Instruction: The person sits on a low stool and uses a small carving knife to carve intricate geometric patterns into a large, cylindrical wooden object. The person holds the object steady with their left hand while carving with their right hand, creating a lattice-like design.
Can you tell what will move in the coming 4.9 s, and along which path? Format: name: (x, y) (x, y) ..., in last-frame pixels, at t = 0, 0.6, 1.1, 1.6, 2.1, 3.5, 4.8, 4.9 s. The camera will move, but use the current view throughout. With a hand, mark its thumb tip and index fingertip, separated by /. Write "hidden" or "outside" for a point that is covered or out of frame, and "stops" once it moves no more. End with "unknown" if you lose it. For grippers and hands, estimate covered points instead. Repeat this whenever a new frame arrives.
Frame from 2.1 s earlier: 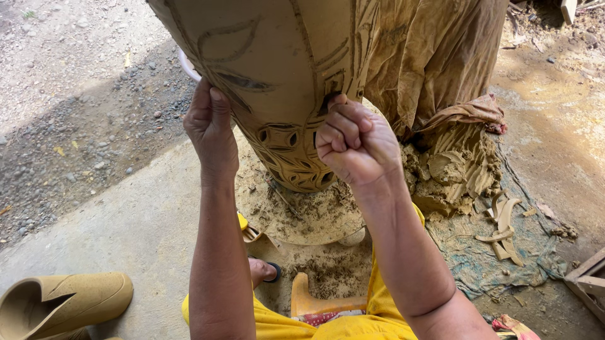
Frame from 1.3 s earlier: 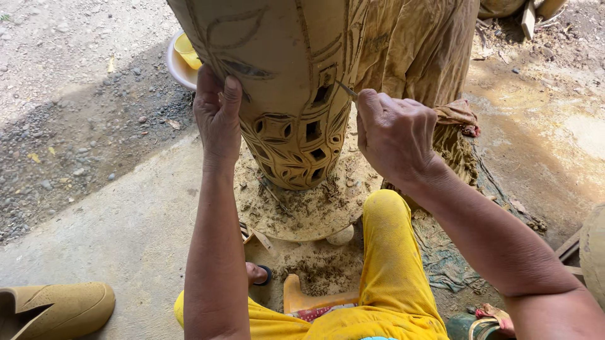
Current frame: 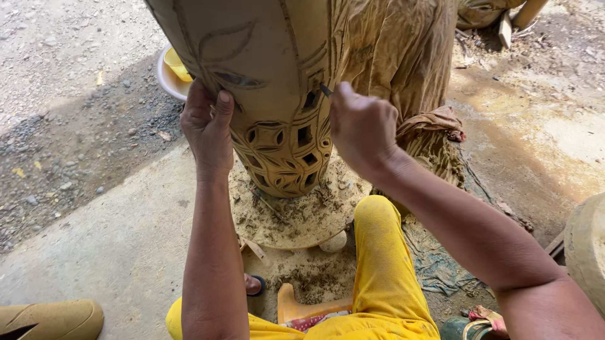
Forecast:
small carving knife: (328, 92) (332, 98) (332, 91) (329, 105) (326, 118) (339, 103) (338, 97) (340, 93)
right hand: (333, 94)/(340, 107) (339, 95)/(345, 105) (343, 91)/(353, 109) (329, 85)/(340, 97) (333, 125)/(335, 128) (348, 112)/(346, 127) (346, 102)/(356, 120) (346, 98)/(357, 113)

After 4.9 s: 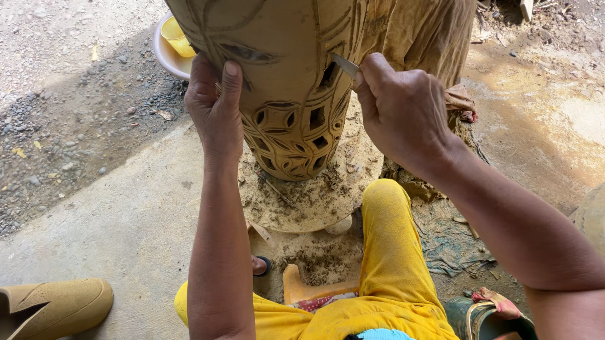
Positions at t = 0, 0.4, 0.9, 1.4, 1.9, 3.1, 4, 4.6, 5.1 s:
small carving knife: (352, 69) (365, 53) (366, 51) (352, 49) (380, 56) hidden (332, 88) (323, 73) (323, 89)
left hand: (234, 71)/(222, 41) (239, 69)/(231, 46) (244, 68)/(233, 42) (245, 69)/(229, 36) (244, 72)/(233, 48) (248, 79)/(230, 50) (234, 72)/(208, 35) (226, 81)/(213, 55) (226, 81)/(217, 58)
right hand: (358, 74)/(369, 91) (380, 52)/(390, 56) (378, 47)/(391, 46) (365, 42)/(391, 51) (394, 58)/(412, 65) (360, 94)/(366, 108) (345, 92)/(340, 105) (325, 80)/(328, 81) (330, 94)/(328, 102)

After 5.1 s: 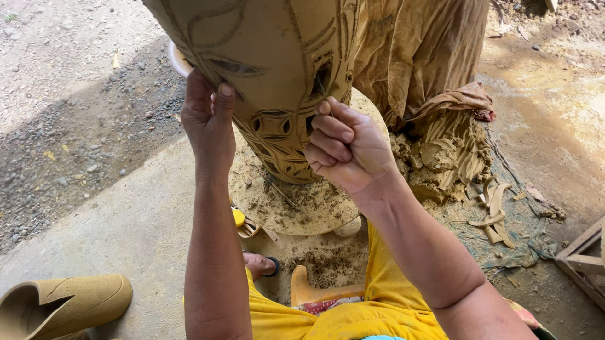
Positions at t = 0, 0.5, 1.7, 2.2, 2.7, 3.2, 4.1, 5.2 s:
small carving knife: (324, 93) (323, 71) (320, 86) (318, 72) (344, 97) (354, 76) (360, 69) (347, 59)
left hand: (230, 88)/(221, 66) (232, 89)/(222, 69) (219, 86)/(208, 62) (220, 88)/(207, 62) (222, 82)/(214, 59) (233, 81)/(222, 55) (242, 78)/(233, 55) (244, 75)/(232, 49)
right hand: (332, 98)/(329, 106) (324, 76)/(327, 78) (331, 96)/(333, 96) (330, 79)/(329, 77) (354, 99)/(348, 115) (356, 80)/(365, 82) (367, 72)/(378, 65) (356, 75)/(362, 63)

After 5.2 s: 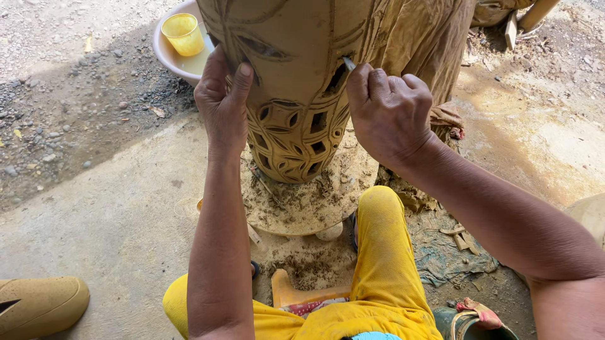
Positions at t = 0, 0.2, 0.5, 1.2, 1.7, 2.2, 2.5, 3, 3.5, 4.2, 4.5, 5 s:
small carving knife: (351, 65) (349, 65) (346, 59) (347, 61) (357, 70) (366, 75) (361, 72) (357, 63) (344, 61) (330, 92) (348, 93) (344, 79)
left hand: (249, 69)/(238, 42) (247, 68)/(234, 41) (249, 69)/(232, 38) (244, 70)/(231, 43) (247, 70)/(236, 45) (237, 72)/(225, 41) (241, 72)/(229, 46) (242, 72)/(219, 36) (238, 68)/(216, 34) (237, 71)/(215, 38) (230, 73)/(208, 38) (242, 72)/(219, 39)
right hand: (358, 81)/(365, 70) (354, 72)/(363, 64) (361, 67)/(370, 68) (366, 66)/(375, 66) (362, 77)/(366, 90) (366, 89)/(381, 94) (363, 83)/(376, 94) (368, 67)/(375, 66) (349, 66)/(361, 78) (337, 99)/(340, 95) (359, 96)/(340, 81) (350, 83)/(359, 97)

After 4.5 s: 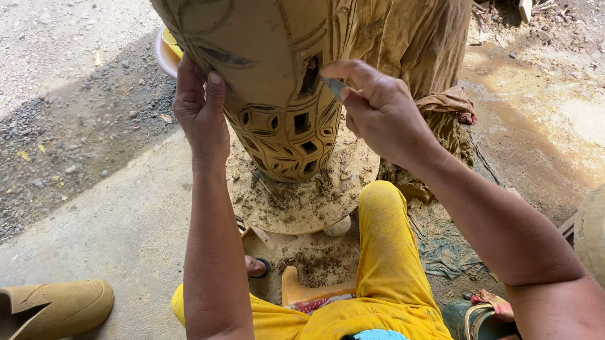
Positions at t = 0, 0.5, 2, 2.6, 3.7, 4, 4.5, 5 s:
small carving knife: (337, 88) (333, 74) (342, 67) (342, 61) (335, 67) (345, 62) (326, 95) (309, 107)
left hand: (219, 78)/(196, 46) (231, 76)/(207, 45) (242, 72)/(217, 40) (244, 71)/(218, 40) (237, 72)/(213, 42) (246, 73)/(222, 43) (235, 77)/(215, 47) (219, 86)/(198, 55)
right hand: (348, 91)/(328, 77) (339, 77)/(350, 91) (349, 75)/(357, 85) (346, 73)/(357, 75) (341, 72)/(346, 83) (352, 72)/(355, 83) (340, 104)/(334, 113) (318, 118)/(308, 119)

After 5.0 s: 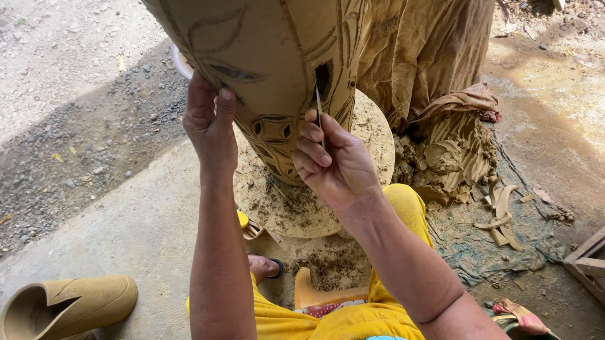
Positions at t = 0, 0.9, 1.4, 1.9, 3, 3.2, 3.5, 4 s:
small carving knife: (320, 111) (314, 108) (312, 97) (316, 93) (345, 89) (342, 89) (336, 96) (328, 113)
left hand: (230, 93)/(210, 62) (226, 94)/(207, 64) (226, 96)/(207, 66) (227, 96)/(207, 65) (244, 82)/(224, 51) (245, 83)/(226, 52) (238, 81)/(218, 48) (228, 80)/(210, 44)
right hand: (329, 122)/(319, 124) (319, 111)/(313, 122) (321, 101)/(313, 112) (321, 84)/(314, 97) (349, 96)/(360, 107) (345, 98)/(353, 107) (336, 99)/(352, 89) (329, 120)/(328, 128)

